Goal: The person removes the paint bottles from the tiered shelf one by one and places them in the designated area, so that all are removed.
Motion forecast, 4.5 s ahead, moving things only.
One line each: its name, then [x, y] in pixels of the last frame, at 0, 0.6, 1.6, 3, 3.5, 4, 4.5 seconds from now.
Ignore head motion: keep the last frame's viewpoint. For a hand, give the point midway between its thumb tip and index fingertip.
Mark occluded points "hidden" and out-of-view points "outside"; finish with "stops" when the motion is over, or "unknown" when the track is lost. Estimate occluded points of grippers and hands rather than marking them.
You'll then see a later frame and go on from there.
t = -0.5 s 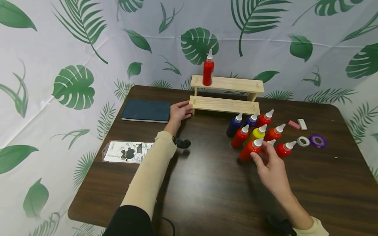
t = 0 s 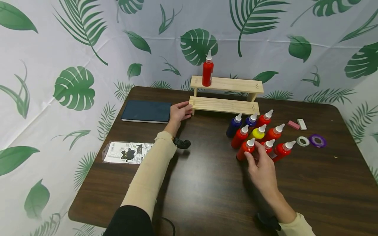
red paint bottle with white nozzle: [207, 72] [207, 72] [207, 72] [213, 75] [223, 104] [221, 134] [223, 138]
right hand: [250, 147] [250, 148] [239, 107] [218, 67] [227, 98] [225, 129] [227, 135]

